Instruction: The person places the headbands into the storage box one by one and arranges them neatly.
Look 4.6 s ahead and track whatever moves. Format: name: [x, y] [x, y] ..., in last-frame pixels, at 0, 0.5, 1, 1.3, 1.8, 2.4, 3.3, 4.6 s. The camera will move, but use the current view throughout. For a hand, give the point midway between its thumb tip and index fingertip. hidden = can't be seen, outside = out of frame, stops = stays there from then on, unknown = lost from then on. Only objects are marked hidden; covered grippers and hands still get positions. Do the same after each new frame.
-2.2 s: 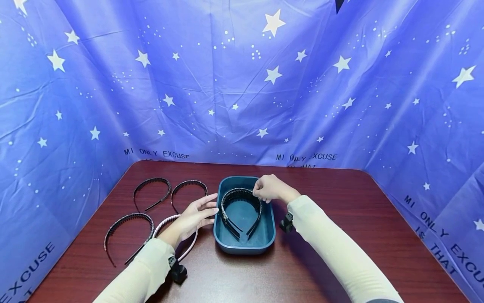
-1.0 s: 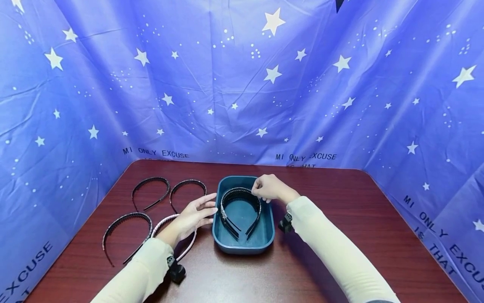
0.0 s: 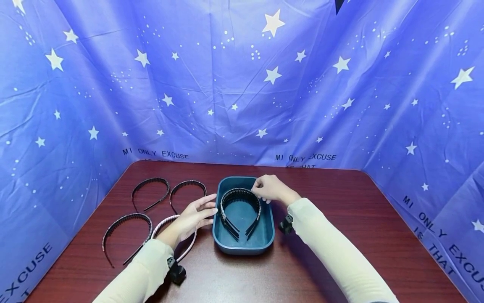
left hand: [219, 203] [219, 204] [219, 204] [220, 204] [220, 204] [219, 204] [206, 202] [174, 219]
right hand: [257, 194] [260, 190] [267, 195] [271, 199] [273, 206] stops

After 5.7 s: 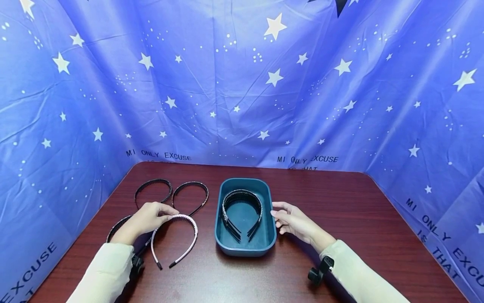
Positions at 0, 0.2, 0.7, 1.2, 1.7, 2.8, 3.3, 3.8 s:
pale pink headband: [178, 216] [179, 215] [183, 212] [187, 202] [197, 192] [228, 184] [239, 184] [242, 185]
left hand: [176, 217] [177, 217] [180, 214] [184, 205] [192, 195] [226, 186] [238, 186] [240, 187]

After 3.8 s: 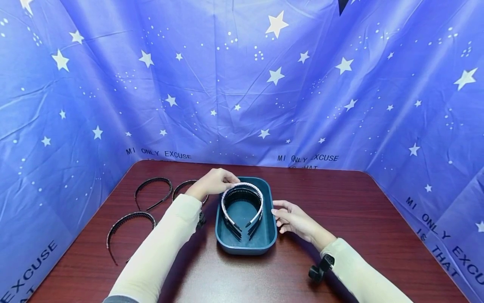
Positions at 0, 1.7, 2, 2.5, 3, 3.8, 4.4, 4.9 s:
left hand: [241, 185] [242, 188] [242, 189] [242, 189] [241, 189] [237, 186] [226, 186] [214, 187]

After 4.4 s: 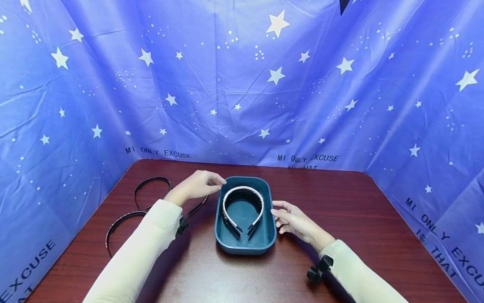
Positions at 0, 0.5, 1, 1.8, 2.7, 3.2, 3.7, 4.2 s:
black toothed headband: [201, 204] [201, 204] [201, 204] [201, 204] [192, 181] [192, 180] stops
left hand: [225, 186] [214, 187] [194, 179] [184, 178] [184, 185] [183, 184] [184, 181] [184, 179]

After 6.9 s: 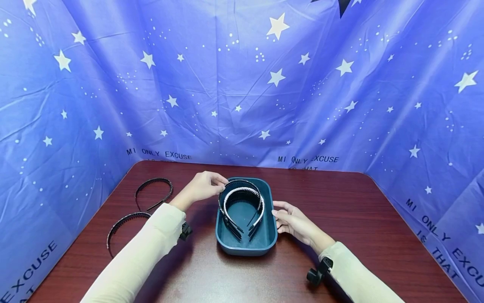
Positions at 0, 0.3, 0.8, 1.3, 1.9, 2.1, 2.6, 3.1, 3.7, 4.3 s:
left hand: [229, 186] [233, 188] [235, 190] [235, 190] [235, 190] [235, 190] [234, 190] [234, 190] [231, 187] [219, 186]

